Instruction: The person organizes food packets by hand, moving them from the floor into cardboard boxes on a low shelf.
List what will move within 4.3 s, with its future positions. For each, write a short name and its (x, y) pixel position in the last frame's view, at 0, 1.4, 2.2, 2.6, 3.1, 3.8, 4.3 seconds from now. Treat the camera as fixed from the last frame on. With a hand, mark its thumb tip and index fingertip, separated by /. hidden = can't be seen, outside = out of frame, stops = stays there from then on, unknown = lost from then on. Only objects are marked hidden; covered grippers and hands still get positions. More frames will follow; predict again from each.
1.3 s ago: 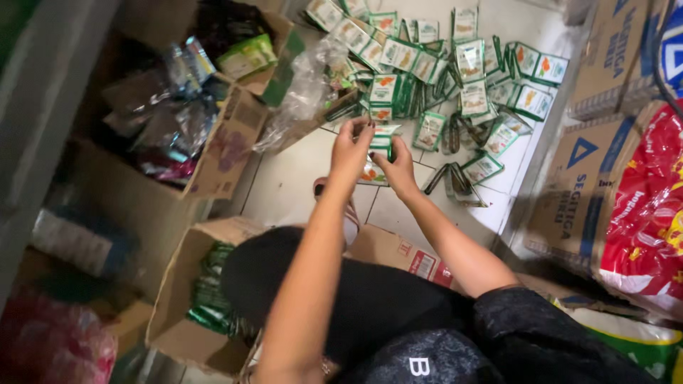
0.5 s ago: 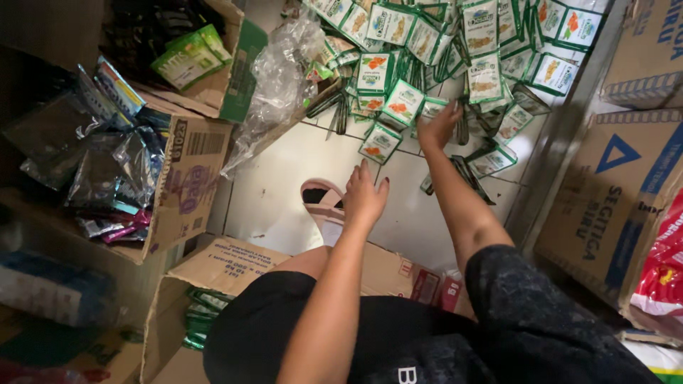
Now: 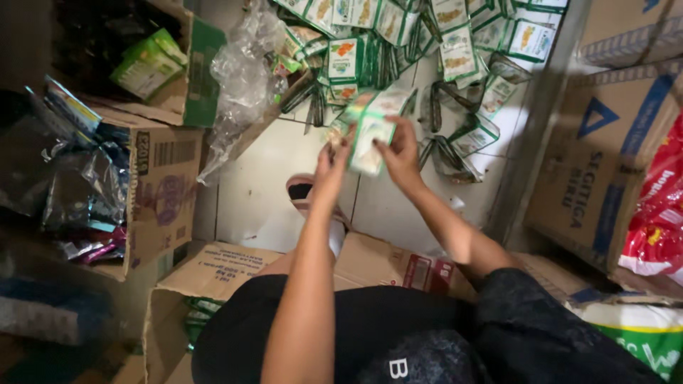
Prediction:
long garlic sachet strip with yellow-orange header: (344, 130) (161, 294) outside outside outside (183, 314) (198, 295)
short green-white garlic sachet strip: (374, 133) (299, 198) outside outside (186, 239) (196, 337) (196, 337)
left hand: (345, 148)/(333, 145) (110, 356)/(91, 344) outside outside outside (135, 382)/(143, 348) (191, 333)/(173, 315)
right hand: (377, 145)/(388, 120) (316, 164)/(347, 147) outside outside (178, 176)/(178, 150) (154, 241)/(149, 250) (155, 248)/(151, 255)

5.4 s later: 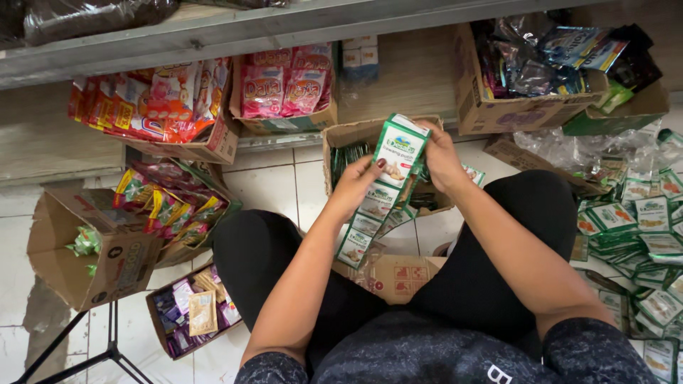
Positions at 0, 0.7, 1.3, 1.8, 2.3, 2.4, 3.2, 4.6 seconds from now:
long garlic sachet strip with yellow-orange header: (384, 187) (387, 178) (393, 173) (406, 176) (385, 175) (386, 171) (381, 154) (377, 182)
left hand: (381, 165)/(390, 165) (382, 164)/(387, 161) (394, 174)/(384, 143) (387, 178)/(388, 154) (386, 170)/(383, 155) (387, 172)/(384, 152) (376, 158)/(376, 155) (351, 152)/(347, 151)
right hand: (416, 134)/(408, 127) (423, 127)/(418, 117) (435, 119)/(430, 112) (432, 133)/(431, 122) (424, 140)/(412, 123) (424, 138)/(408, 122) (379, 174)/(374, 158) (377, 175)/(373, 165)

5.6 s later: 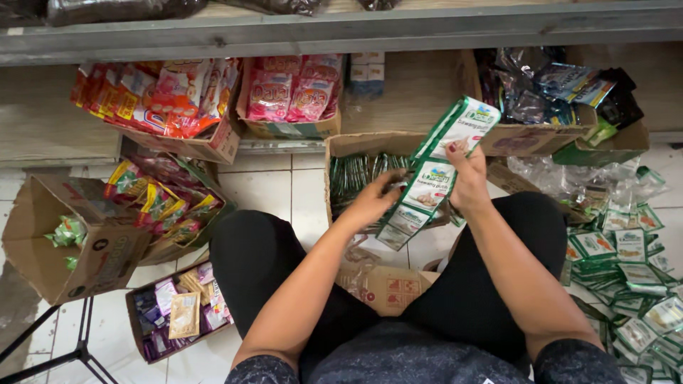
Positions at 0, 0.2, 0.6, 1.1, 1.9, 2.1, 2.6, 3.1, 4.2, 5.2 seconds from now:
long garlic sachet strip with yellow-orange header: (432, 179) (431, 181) (441, 169) (453, 173) (450, 177) (448, 186) (394, 184) (341, 186) (417, 124) (380, 173)
left hand: (399, 191)/(402, 174) (392, 185)/(394, 175) (371, 164)/(369, 157) (381, 180)/(373, 171) (387, 176)/(371, 144) (382, 177)/(387, 153) (336, 146)/(355, 131) (302, 146)/(324, 126) (409, 173)/(415, 162) (356, 157)/(363, 157)
right hand: (450, 147)/(449, 133) (454, 146)/(452, 134) (486, 134)/(482, 122) (511, 123)/(499, 113) (500, 129)/(481, 126) (494, 135)/(474, 135) (438, 187)/(426, 161) (363, 221)/(362, 191) (449, 16)/(454, 23) (427, 133)/(443, 122)

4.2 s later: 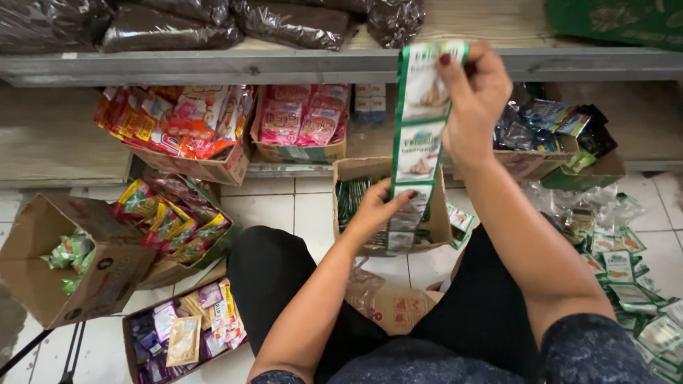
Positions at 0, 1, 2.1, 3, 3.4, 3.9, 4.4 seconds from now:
long garlic sachet strip with yellow-orange header: (417, 149) (382, 195) (366, 192) (386, 182) (380, 200) (386, 200) (390, 200)
left hand: (408, 196)/(413, 186) (361, 180)/(367, 180) (353, 175)/(339, 166) (374, 183)/(370, 186) (369, 179)/(367, 182) (365, 176)/(376, 162) (355, 171)/(390, 182)
right hand: (446, 61)/(450, 66) (423, 160)/(438, 150) (372, 211)/(379, 189) (382, 203)/(395, 157) (376, 213)/(378, 187) (382, 206)/(382, 190) (385, 213)/(391, 202)

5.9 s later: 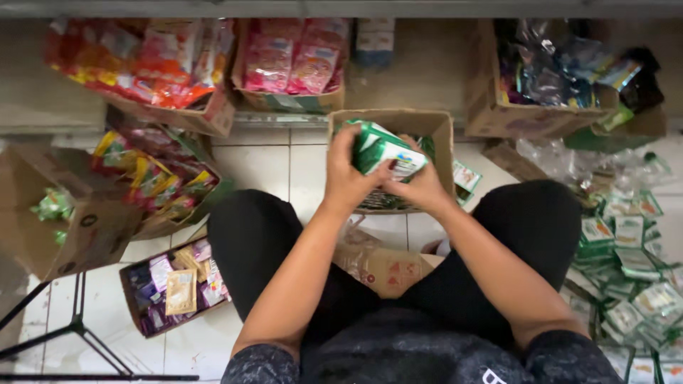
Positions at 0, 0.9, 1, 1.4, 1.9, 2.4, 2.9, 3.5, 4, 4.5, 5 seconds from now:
long garlic sachet strip with yellow-orange header: (386, 153) (389, 143) (405, 162) (435, 175) (416, 181) (419, 185) (419, 188) hidden hidden hidden hidden
left hand: (391, 166)/(362, 132) (379, 139)/(362, 124) (387, 164)/(367, 149) (394, 223)/(381, 200) (391, 227)/(379, 202) stops
right hand: (381, 180)/(391, 134) (391, 165)/(398, 134) (406, 178)/(411, 148) (424, 177)/(431, 174) (416, 188)/(411, 175) (411, 177)/(412, 166) (414, 189)/(407, 172) (412, 182)/(403, 169) (405, 171)/(401, 165) (417, 187)/(415, 176) (419, 177)/(413, 167)

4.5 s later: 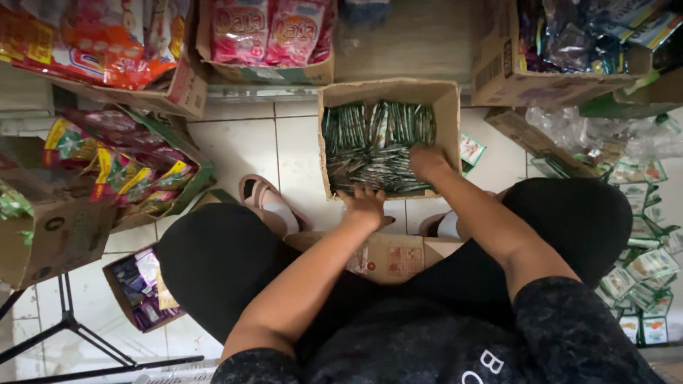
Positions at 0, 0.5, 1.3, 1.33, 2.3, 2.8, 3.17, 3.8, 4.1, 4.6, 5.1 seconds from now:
short green-white garlic sachet strip: (471, 151) (471, 151) (471, 151) (471, 151) (471, 151) (475, 153) (541, 146) outside outside (288, 247) (294, 204)
left hand: (394, 219)/(379, 190) (393, 221)/(379, 191) (394, 221)/(379, 192) (394, 221)/(379, 192) (391, 194)/(379, 163) (400, 187)/(387, 160) (431, 184)/(422, 146) (461, 207)/(479, 175) (413, 130)/(428, 92) (295, 126)/(344, 86) (220, 139)/(236, 79)
right hand: (420, 170)/(418, 158) (423, 160)/(416, 149) (414, 158)/(411, 151) (412, 157)/(410, 149) (443, 165)/(462, 124) (459, 146)/(471, 127) (488, 140)/(499, 114) (514, 274)/(505, 222) (515, 245)/(534, 187) (385, 167)/(400, 120) (434, 96)/(436, 60)

